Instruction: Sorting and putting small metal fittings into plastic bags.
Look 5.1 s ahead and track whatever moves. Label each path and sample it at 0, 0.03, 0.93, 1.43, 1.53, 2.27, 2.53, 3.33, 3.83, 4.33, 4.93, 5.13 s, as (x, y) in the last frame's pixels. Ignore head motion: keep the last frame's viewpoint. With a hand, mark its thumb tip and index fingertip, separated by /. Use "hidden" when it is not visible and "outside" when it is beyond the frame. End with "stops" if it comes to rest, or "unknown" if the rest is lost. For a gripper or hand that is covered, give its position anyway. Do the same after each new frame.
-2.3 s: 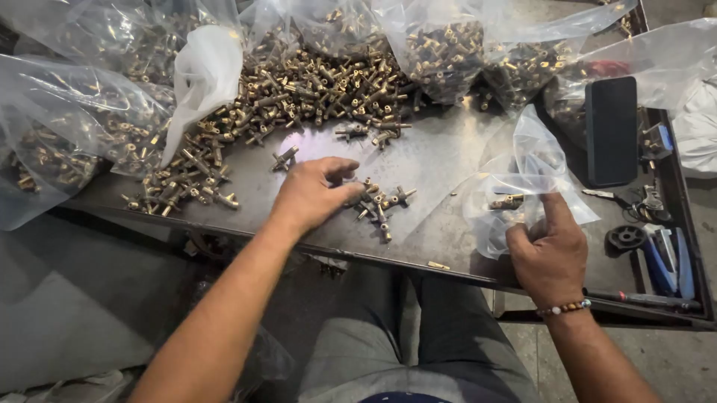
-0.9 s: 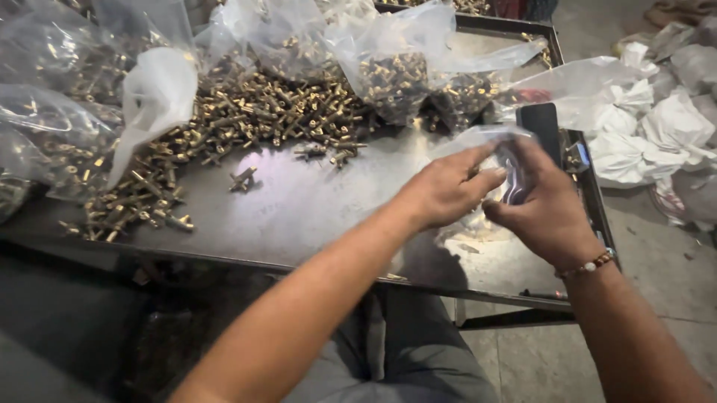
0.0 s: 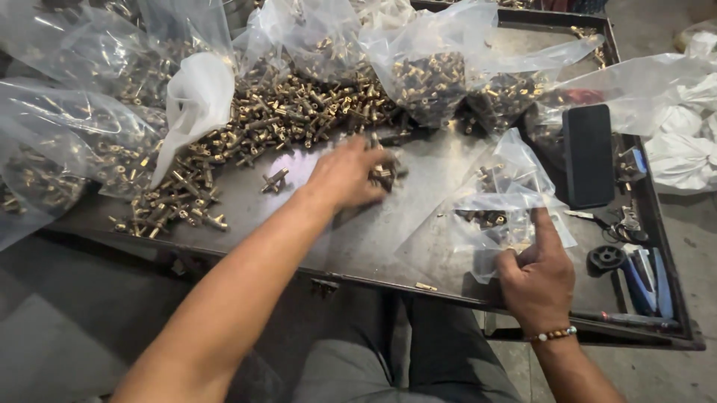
clear plastic bag of fittings: (506, 204) (506, 204) (502, 202) (501, 201) (502, 201) (501, 199) (505, 199) (500, 198) (520, 183) (522, 198) (505, 203) (505, 204)
handful of brass fittings: (384, 176) (384, 182) (356, 195) (362, 189) (364, 187) (379, 180) (368, 185) (332, 197) (514, 179) hidden hidden hidden
left hand: (381, 196)/(389, 155) (382, 204)/(391, 163) (360, 221)/(354, 176) (360, 207)/(358, 171) (366, 205)/(363, 172) (387, 200)/(396, 169) (366, 205)/(373, 184) (350, 205)/(341, 183) (525, 173)/(518, 149) (286, 162)/(280, 144) (391, 144)/(397, 123) (384, 134)/(395, 130)
right hand: (504, 251)/(541, 202) (504, 251)/(541, 202) (502, 249)/(534, 200) (501, 249)/(533, 200) (500, 249)/(532, 199) (502, 245)/(532, 198) (505, 244)/(534, 196) (513, 230)/(535, 180) (514, 215)/(536, 145) (529, 233)/(565, 183) (505, 252)/(546, 206) (506, 251)/(545, 205)

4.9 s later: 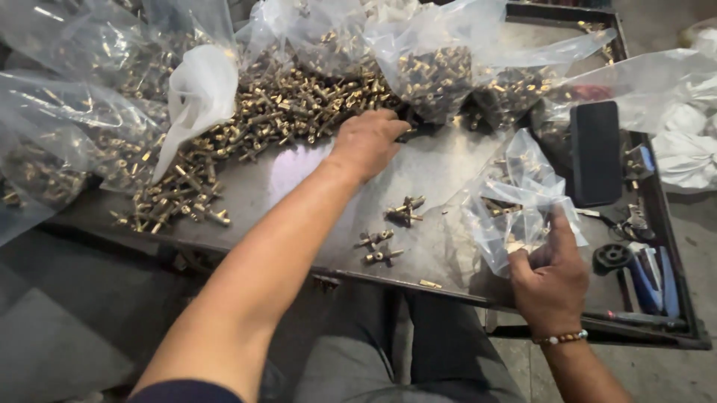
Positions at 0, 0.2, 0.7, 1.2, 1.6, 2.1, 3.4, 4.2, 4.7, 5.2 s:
clear plastic bag of fittings: (515, 201) (515, 202) (521, 199) (514, 200) (512, 203) (514, 204) (507, 201) (516, 189) (553, 188) (559, 171)
handful of brass fittings: (387, 232) (387, 232) (381, 220) (380, 231) (382, 234) (407, 221) (398, 230) (384, 227) (543, 171) hidden
left hand: (400, 142)/(407, 120) (393, 131)/(404, 128) (384, 224)/(384, 190) (354, 240)/(368, 186) (378, 266)/(378, 201) (421, 266)/(424, 188) (409, 264)/(399, 200) (383, 251)/(393, 219) (548, 187)/(556, 137) (499, 141)/(496, 130)
right hand: (515, 250)/(557, 205) (516, 250)/(556, 204) (517, 247)/(555, 202) (516, 247)/(552, 199) (511, 246)/(549, 200) (523, 245)/(553, 196) (508, 253)/(545, 203) (513, 227)/(552, 163) (520, 227)/(545, 167) (586, 162)/(626, 93)

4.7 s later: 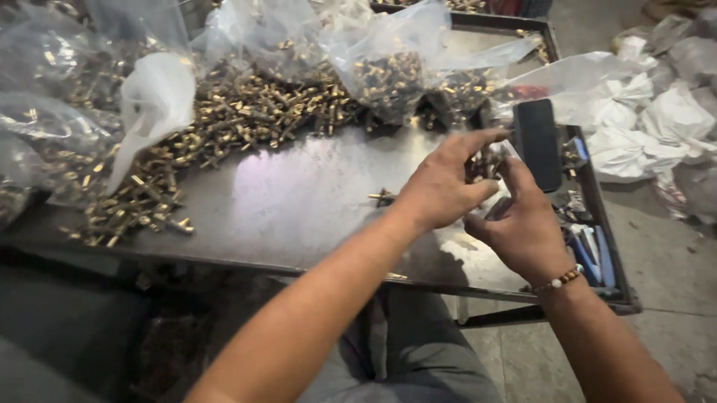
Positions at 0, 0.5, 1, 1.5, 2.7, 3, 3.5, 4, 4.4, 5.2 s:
clear plastic bag of fittings: (493, 179) (494, 163) (455, 198) (454, 196) (456, 194) (457, 193) (459, 196) (459, 192) (464, 190) (484, 173)
handful of brass fittings: hidden hidden (136, 210) (239, 215) (339, 201) (339, 201) (349, 212) (364, 221) (358, 234) (457, 173)
left hand: (488, 179)/(490, 133) (439, 139)/(437, 129) (298, 191)/(287, 161) (262, 224)/(243, 186) (302, 186)/(309, 160) (319, 179)/(313, 153) (365, 262)/(361, 187) (378, 247)/(372, 205) (366, 249)/(369, 226) (467, 199)/(470, 171)
right hand: (467, 218)/(485, 161) (516, 154)/(542, 91) (456, 239)/(481, 194) (452, 237)/(470, 198) (449, 234)/(468, 201) (450, 235)/(470, 194) (451, 236)/(469, 197) (449, 232)/(470, 195) (459, 232)/(476, 192) (494, 190)/(505, 131)

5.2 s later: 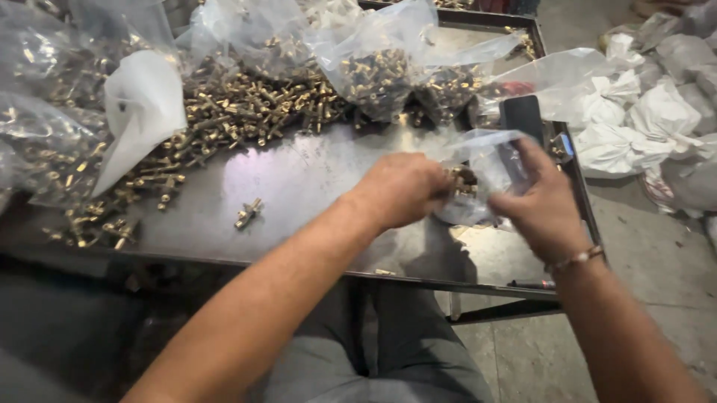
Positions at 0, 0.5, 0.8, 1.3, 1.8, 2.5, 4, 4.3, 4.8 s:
clear plastic bag of fittings: (484, 179) (463, 200) (460, 203) (460, 203) (459, 202) (462, 198) (462, 201) (454, 206) (456, 207)
handful of brass fittings: hidden hidden (171, 198) (295, 231) (297, 227) (352, 228) hidden hidden hidden
left hand: (467, 205)/(470, 177) (242, 195)/(221, 159) (184, 214)/(177, 177) (258, 243)/(259, 201) (286, 230)/(279, 198) (361, 233)/(355, 220) (346, 159)/(338, 135) (256, 158)/(240, 114) (267, 208)/(274, 171)
right hand: (494, 195)/(504, 137) (464, 246)/(477, 207) (461, 246)/(474, 204) (459, 251)/(470, 204) (455, 246)/(468, 202) (462, 242)/(474, 197) (465, 243)/(474, 182) (447, 250)/(466, 193) (450, 246)/(466, 192)

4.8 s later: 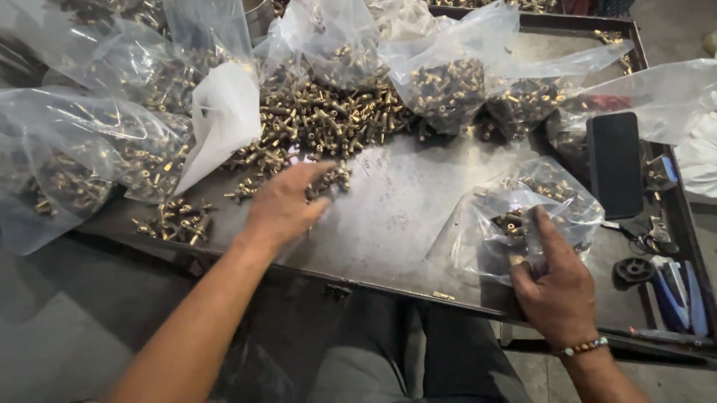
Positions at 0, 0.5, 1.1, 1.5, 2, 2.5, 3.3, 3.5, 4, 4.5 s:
clear plastic bag of fittings: (527, 218) (526, 214) (525, 214) (523, 214) (528, 212) (522, 208) (566, 198) (531, 210) (522, 212) (519, 214)
handful of brass fittings: (330, 179) (350, 188) (387, 228) (387, 228) (397, 234) (425, 194) hidden hidden hidden hidden
handful of brass fittings: hidden hidden hidden hidden hidden hidden hidden hidden (281, 172) (359, 206)
left hand: (324, 203)/(333, 167) (326, 211)/(352, 165) (330, 210)/(325, 198) (383, 183)/(383, 168) (405, 263)/(415, 215) (460, 192)/(453, 202) (525, 190)/(520, 181) (412, 194)/(412, 169) (283, 187)/(279, 153) (308, 242)/(310, 220)
right hand: (514, 261)/(541, 203) (516, 260)/(540, 204) (513, 258)/(537, 202) (517, 258)/(538, 203) (520, 259)/(540, 201) (527, 241)/(557, 179) (596, 200)/(641, 122) (532, 255)/(559, 202) (515, 263)/(538, 208) (508, 258)/(537, 208)

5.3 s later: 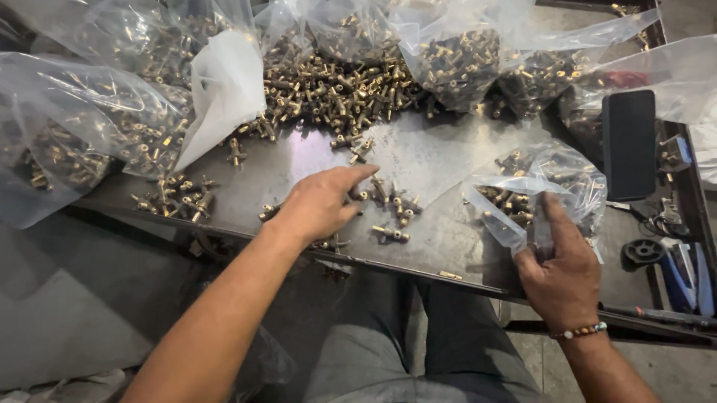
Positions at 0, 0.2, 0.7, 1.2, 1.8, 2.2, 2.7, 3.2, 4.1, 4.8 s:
clear plastic bag of fittings: (531, 196) (531, 196) (535, 197) (534, 197) (536, 193) (534, 199) (543, 183) (568, 179) (535, 200) (532, 202)
handful of brass fittings: (389, 204) (396, 207) (396, 207) (396, 207) (405, 208) (428, 205) (503, 192) hidden hidden hidden
handful of brass fittings: hidden hidden hidden hidden hidden hidden hidden hidden (356, 133) (358, 206)
left hand: (361, 206)/(377, 167) (325, 207)/(330, 183) (334, 231)/(332, 217) (361, 192)/(352, 178) (406, 251)/(410, 164) (441, 229)/(432, 200) (533, 225)/(523, 190) (525, 177)/(519, 171) (375, 145)/(359, 116) (319, 193)/(319, 170)
right hand: (522, 244)/(550, 192) (520, 242)/(548, 193) (524, 244)/(548, 194) (523, 243)/(548, 194) (522, 243)/(547, 193) (521, 244)/(546, 193) (524, 224)/(554, 155) (596, 175)/(625, 105) (528, 245)/(554, 190) (528, 247)/(550, 193)

